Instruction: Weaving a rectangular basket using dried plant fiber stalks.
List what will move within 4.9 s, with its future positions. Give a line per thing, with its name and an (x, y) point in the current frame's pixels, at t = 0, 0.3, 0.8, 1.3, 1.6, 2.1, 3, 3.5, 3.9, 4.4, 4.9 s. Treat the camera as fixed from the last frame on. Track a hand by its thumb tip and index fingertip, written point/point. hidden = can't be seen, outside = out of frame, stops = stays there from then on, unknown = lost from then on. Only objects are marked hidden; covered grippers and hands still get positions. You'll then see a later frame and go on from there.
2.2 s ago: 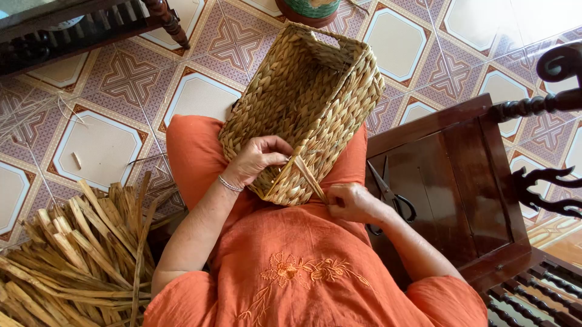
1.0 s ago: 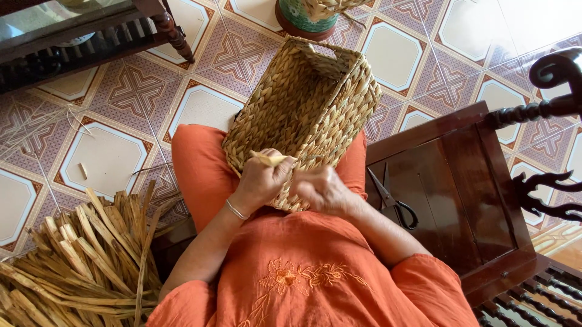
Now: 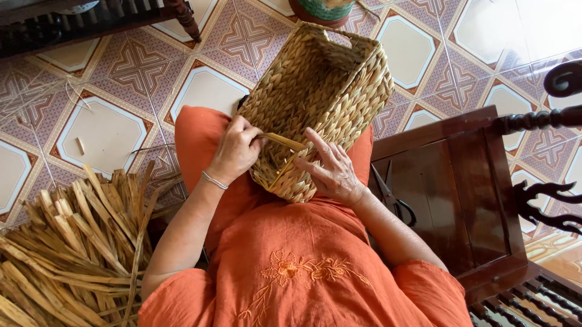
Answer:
short dried fiber strip: (277, 139) (284, 140) (285, 140) (289, 138) (291, 140) (314, 183) (305, 197) (267, 143) (272, 140) (286, 151) (285, 151)
left hand: (265, 141)/(261, 134) (274, 139)/(280, 131) (289, 155)/(290, 140) (290, 151)/(297, 140) (291, 152)/(299, 137) (295, 167)/(298, 152) (295, 169)/(292, 163) (282, 140)/(284, 148) (283, 136)/(252, 97) (263, 151)/(275, 141) (283, 162)/(283, 148)
right hand: (314, 166)/(297, 161) (313, 167)/(298, 160) (316, 168)/(299, 159) (299, 166)/(307, 156) (304, 164)/(307, 161) (337, 205)/(337, 203) (304, 186)/(306, 195) (307, 159)/(301, 151) (307, 161)/(296, 153) (311, 171)/(295, 164) (311, 171)/(295, 166)

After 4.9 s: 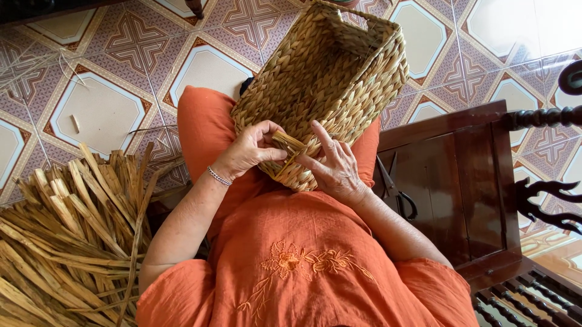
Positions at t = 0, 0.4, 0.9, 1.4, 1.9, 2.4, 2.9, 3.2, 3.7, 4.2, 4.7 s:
short dried fiber strip: (287, 142) (290, 141) (294, 140) (311, 173) (303, 166) (293, 163) (279, 134) (288, 142) (290, 144) (291, 146) (293, 148)
left hand: (285, 153)/(286, 138) (293, 154)/(294, 139) (292, 151)/(294, 134) (300, 172)/(295, 144) (293, 163)/(289, 157) (296, 162)/(286, 161) (281, 135)/(263, 102) (270, 141)/(284, 128) (286, 146)/(290, 135) (288, 152)/(296, 143) (288, 153)/(297, 146)
right hand: (314, 163)/(298, 157) (300, 165)/(300, 155) (302, 160)/(306, 158) (333, 189)/(340, 193) (311, 174)/(320, 186) (301, 172)/(306, 182) (304, 164)/(300, 153) (312, 162)/(298, 156) (308, 163)/(299, 158) (305, 167)/(304, 156) (299, 161)/(305, 159)

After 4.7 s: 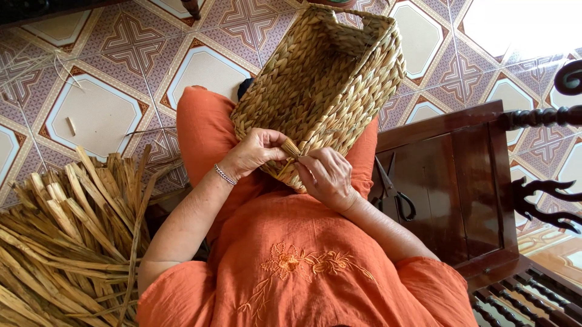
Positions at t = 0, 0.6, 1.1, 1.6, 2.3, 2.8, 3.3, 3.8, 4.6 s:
short dried fiber strip: (291, 148) (300, 169) (298, 165) (292, 168) (289, 152) (289, 153) (291, 155) (294, 155) hidden
left hand: (287, 154)/(295, 146) (288, 165)/(290, 149) (287, 164)/(286, 156) (299, 175)/(292, 152) (274, 151)/(282, 144) (281, 158)/(287, 151) (284, 161)/(287, 152) (286, 164)/(287, 157) (290, 171)/(289, 156)
right hand: (298, 162)/(303, 159) (311, 177)/(311, 186) (301, 177)/(309, 183) (284, 185)/(296, 186) (305, 174)/(290, 167) (303, 171)/(292, 164) (293, 172)/(297, 162) (293, 172)/(296, 167) (294, 176)/(300, 174)

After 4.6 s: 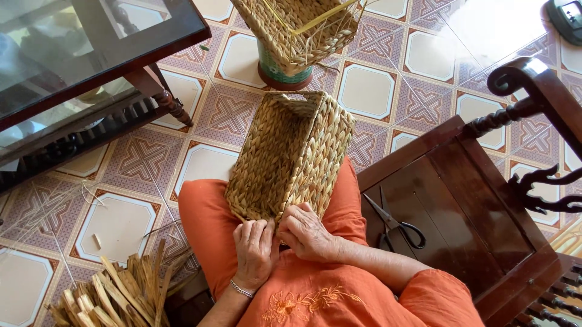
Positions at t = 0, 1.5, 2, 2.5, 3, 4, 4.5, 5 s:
rectangular woven basket with handle slot: (289, 159) (262, 156) (257, 152) (248, 171) (231, 188) (257, 177) stops
long dried fiber stalk: hidden hidden hidden hidden hidden (188, 211) (226, 187) (237, 188)
left hand: (276, 232)/(271, 218) (248, 184)/(251, 187) (253, 179)/(257, 179) (260, 178)/(263, 177) (140, 271)/(139, 268) (179, 237)/(178, 231) (224, 195)/(216, 179) (237, 193)/(230, 187)
right hand: (279, 235)/(283, 232) (288, 158)/(297, 143) (275, 201)/(279, 168) (271, 195)/(267, 165) (261, 187)/(253, 163) (207, 190)/(198, 172) (237, 193)/(234, 181) (244, 188)/(246, 187)

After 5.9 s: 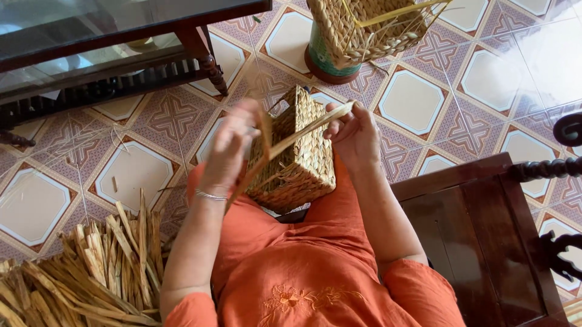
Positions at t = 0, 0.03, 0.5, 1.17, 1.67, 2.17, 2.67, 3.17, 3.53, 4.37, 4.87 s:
long dried fiber stalk: (273, 153) (278, 152) (309, 147) (328, 187) (390, 172) (456, 174) (398, 169) (410, 180) (376, 174) (335, 155) (300, 136)
black-handled scissors: (436, 238) (436, 238) (436, 238) (436, 238) (436, 238) (436, 238) (436, 238) (426, 261) (422, 257) (274, 134) (250, 4)
left hand: (236, 133)/(250, 102) (256, 137)/(270, 108) (307, 160)/(308, 143) (333, 189)/(345, 187) (309, 216)/(316, 219) (300, 183)/(309, 186) (311, 163)/(325, 162) (336, 130)/(343, 130) (298, 128)/(299, 115) (245, 113)/(228, 102) (232, 107)/(233, 101)
right hand: (361, 106)/(352, 107) (359, 105)/(349, 106) (366, 104)/(354, 95) (387, 102)/(383, 105) (576, 73)/(560, 77) unknown

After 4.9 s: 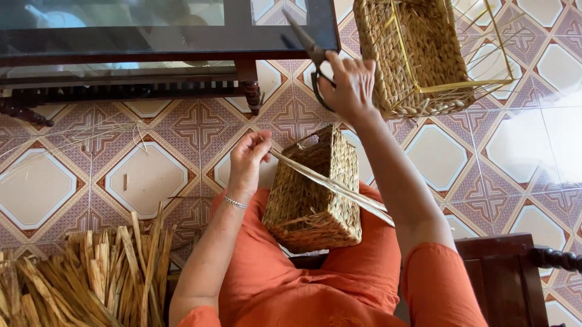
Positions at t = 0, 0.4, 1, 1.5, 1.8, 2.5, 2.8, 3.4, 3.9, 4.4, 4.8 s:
rectangular woven basket with handle slot: (314, 191) (314, 191) (314, 191) (314, 191) (314, 191) (314, 191) (311, 180) (310, 179) (309, 176) stops
long dried fiber stalk: (332, 186) (326, 174) (336, 175) (390, 234) (402, 238) (431, 249) (431, 257) (372, 228) (369, 228) (371, 223) (395, 231)
split pale fiber strip: hidden hidden hidden hidden hidden (438, 273) outside stops
black-handled scissors: (317, 56) (305, 2) outside hidden hidden hidden hidden hidden hidden hidden hidden
left hand: (270, 143)/(271, 136) (276, 150)/(279, 142) (283, 149)/(283, 139) (313, 190)/(311, 178) (335, 209)/(332, 184) (298, 196)/(296, 189) (325, 198)/(317, 186) (308, 204)/(308, 202) (309, 203)/(309, 202) (308, 201)/(309, 194) (307, 202)/(310, 195)
right hand: (323, 77)/(328, 61) (308, 27)/(315, 2) (305, 135)/(302, 132) (339, 215)/(341, 205) (353, 215)/(353, 213) (466, 259)/(473, 257) (448, 247)/(454, 241) (335, 204)/(333, 201) (321, 201)/(324, 206) (318, 199)/(325, 203) (317, 199)/(324, 205)

